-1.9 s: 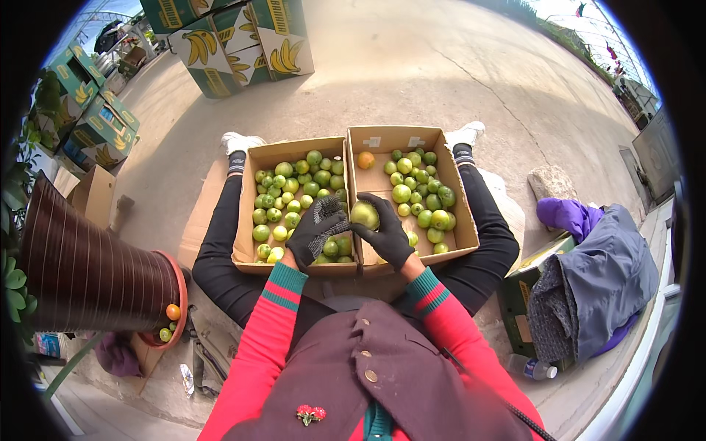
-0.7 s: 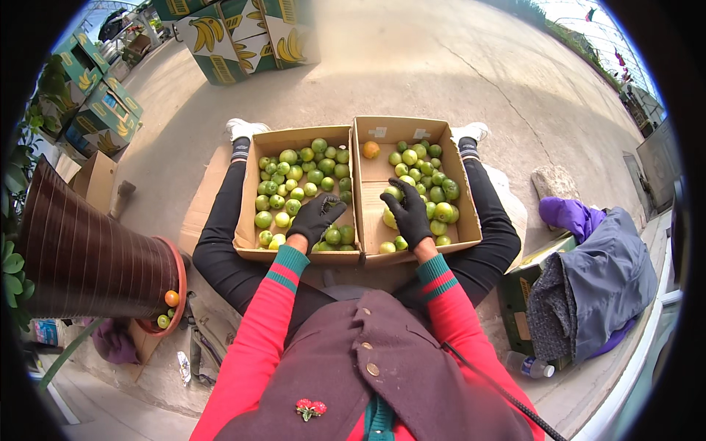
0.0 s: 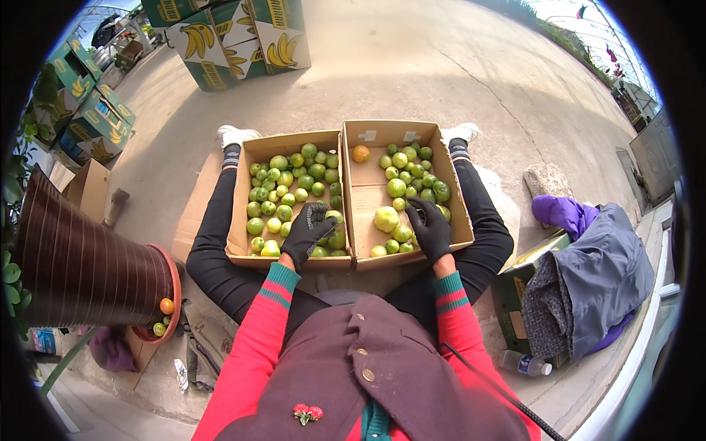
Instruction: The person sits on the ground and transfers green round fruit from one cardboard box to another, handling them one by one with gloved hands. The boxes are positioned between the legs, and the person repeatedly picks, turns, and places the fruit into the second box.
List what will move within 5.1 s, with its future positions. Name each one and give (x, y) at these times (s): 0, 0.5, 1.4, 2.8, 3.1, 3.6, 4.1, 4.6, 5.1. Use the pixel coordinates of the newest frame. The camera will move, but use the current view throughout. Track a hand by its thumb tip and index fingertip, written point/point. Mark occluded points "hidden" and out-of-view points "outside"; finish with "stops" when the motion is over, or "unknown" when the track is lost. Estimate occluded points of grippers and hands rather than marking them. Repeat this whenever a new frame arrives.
green round fruit: (333, 219) hidden hidden (405, 196) hidden hidden hidden hidden hidden
green round fruit: hidden hidden hidden hidden hidden (333, 207) (382, 218) (366, 233) (366, 233)
yellow-green round fruit: hidden hidden hidden hidden hidden hidden hidden (325, 211) (375, 201)
left hand: (332, 218)/(327, 208) (324, 219)/(319, 217) (334, 237)/(332, 221) (334, 209)/(330, 203) (339, 242)/(343, 234) (326, 200)/(329, 199) (343, 253)/(336, 244) (327, 209)/(322, 207) (340, 255)/(329, 239)
right hand: (407, 211)/(409, 201) (412, 221)/(411, 205) (419, 215)/(420, 194) (397, 205)/(410, 183) (415, 215)/(418, 203) (372, 221)/(375, 191) (374, 231)/(378, 213) (363, 223)/(362, 208) (367, 208)/(376, 187)

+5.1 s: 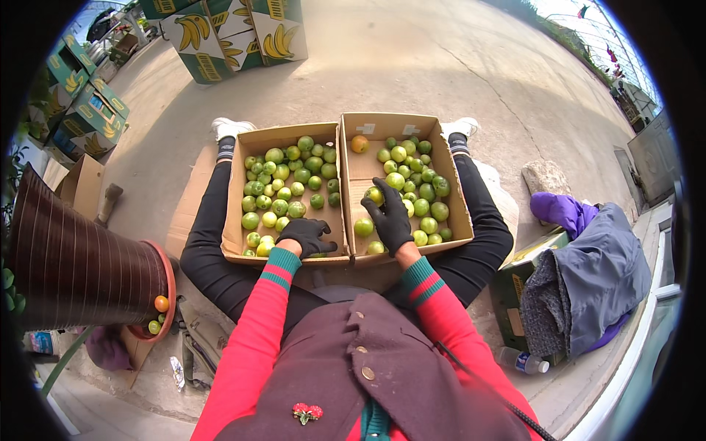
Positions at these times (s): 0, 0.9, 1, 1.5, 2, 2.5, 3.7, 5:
yellow-green round fruit: (374, 196) (367, 182) stops
bright green round fruit: hidden (343, 207) (362, 197) stops
dark green round fruit: hidden hidden hidden hidden (341, 213) (360, 206) (358, 215) (358, 215)
left hand: (336, 250)/(325, 234) (321, 203)/(319, 199) (323, 218)/(308, 219) (321, 231)/(308, 221) (325, 213)/(324, 209) (342, 254)/(339, 236) (297, 246)/(290, 235) (296, 220)/(298, 201)
right hand: (364, 203)/(374, 181) (336, 224)/(348, 194) (350, 206)/(364, 191) (354, 207)/(361, 196) (335, 228)/(339, 198) (359, 210)/(368, 193) (355, 241)/(355, 234) (382, 191)/(385, 181)

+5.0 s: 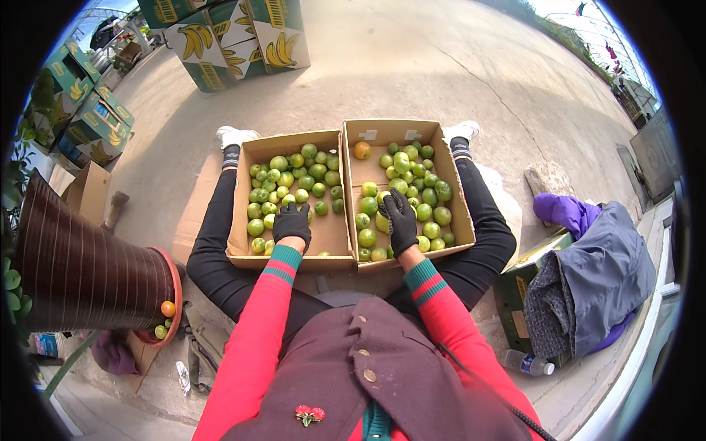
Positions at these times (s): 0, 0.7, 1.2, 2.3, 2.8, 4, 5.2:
small yellow-green fruit: hidden hidden hidden (290, 201) (333, 214) (360, 163) (360, 163)
small yellow-green fruit: hidden hidden hidden hidden hidden (337, 218) (362, 177)
left hand: (303, 226)/(305, 207) (327, 223)/(317, 204) (333, 218)/(323, 196) (299, 226)/(289, 205) (335, 215)/(335, 205) (336, 214)/(335, 209) (331, 206)/(337, 201)
right hand: (387, 197)/(390, 187) (382, 195)/(385, 186) (395, 181)/(396, 159) (378, 185)/(380, 178) (333, 227)/(327, 199) (333, 227)/(331, 198) (331, 230)/(333, 201)

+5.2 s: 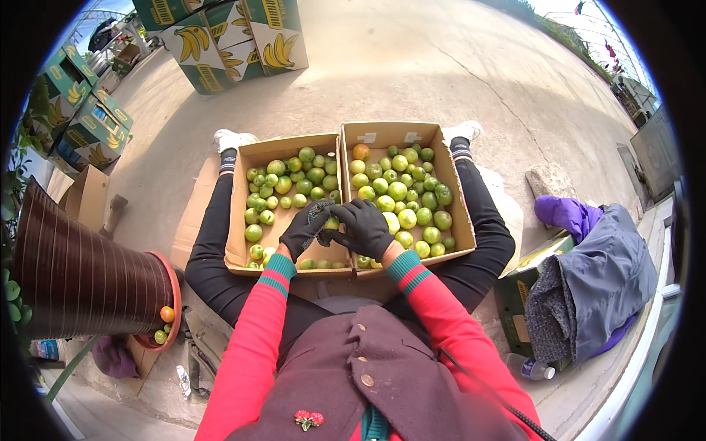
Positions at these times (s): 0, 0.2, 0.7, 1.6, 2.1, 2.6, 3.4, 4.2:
yellow-green round fruit: (330, 224) (338, 211) hidden hidden hidden hidden hidden hidden
pale green round fruit: (323, 265) (323, 265) (342, 234) (373, 181) hidden hidden hidden hidden
small pale green fruit: hidden hidden hidden (319, 265) (320, 249) (321, 233) (322, 224) hidden
left hand: (328, 211)/(335, 205) (326, 210)/(332, 208) (335, 266)/(320, 259) (330, 225)/(320, 233) (332, 271)/(315, 263) (331, 237)/(314, 232) (330, 226)/(313, 223) (330, 221)/(326, 224)
right hand: (328, 236)/(330, 206) (332, 223)/(340, 201) (389, 175)/(398, 162) (363, 187)/(373, 176) (373, 165)/(383, 157) (370, 189)/(376, 175) (353, 173)/(350, 159) (382, 215)/(392, 190)

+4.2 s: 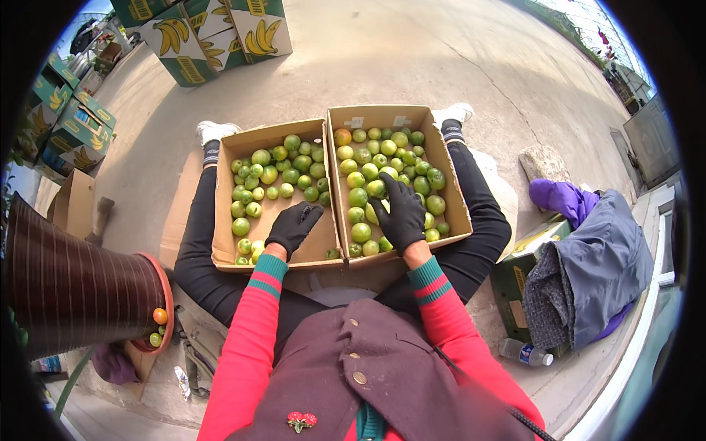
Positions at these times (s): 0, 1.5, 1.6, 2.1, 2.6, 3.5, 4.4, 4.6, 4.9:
green round fruit: hidden hidden hidden hidden hidden (294, 241) (322, 218) stops
small green fruit: hidden hidden hidden hidden hidden (304, 222) (348, 217) (394, 166) hidden
left hand: (318, 211)/(315, 214) (324, 227)/(313, 231) (323, 229)/(311, 232) (321, 230)/(310, 232) (322, 231)/(310, 233) (308, 226)/(310, 215) (317, 214)/(328, 210) (316, 216)/(326, 215) (323, 218)/(329, 217)
right hand: (373, 202)/(382, 176) (356, 185)/(370, 158) (372, 184)/(385, 158) (385, 232)/(368, 221) (373, 227)/(367, 225) (342, 220)/(340, 193) (332, 220)/(329, 198) (387, 160)/(394, 159) (391, 163)/(405, 154)

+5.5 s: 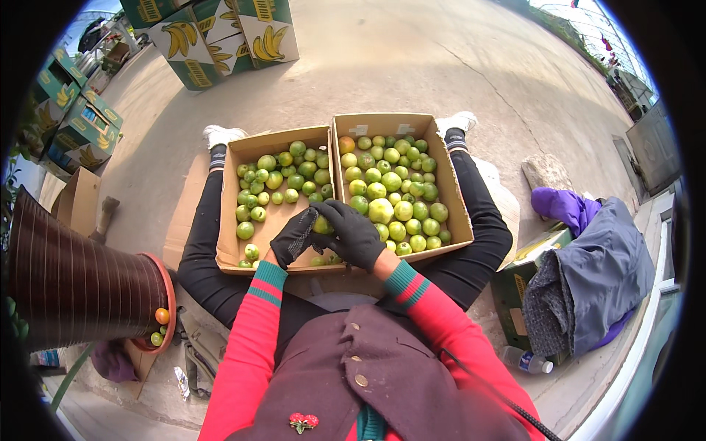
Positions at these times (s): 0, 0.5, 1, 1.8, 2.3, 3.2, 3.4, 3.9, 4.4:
green round fruit: (323, 224) (429, 173) stops
left hand: (316, 217)/(325, 210) (267, 235)/(255, 221) (298, 235)/(294, 233) (315, 230)/(306, 205) (340, 239)/(331, 219) (333, 266)/(330, 253) (332, 262)/(329, 252) (322, 215)/(329, 214) (338, 257)/(331, 247)
right hand: (314, 237)/(315, 198) (424, 181)/(437, 160) (381, 192)/(383, 172) (410, 192)/(408, 187) (365, 207)/(366, 194) (449, 197)/(421, 190) (431, 185)/(409, 181) (335, 229)/(342, 200) (402, 186)/(403, 177)

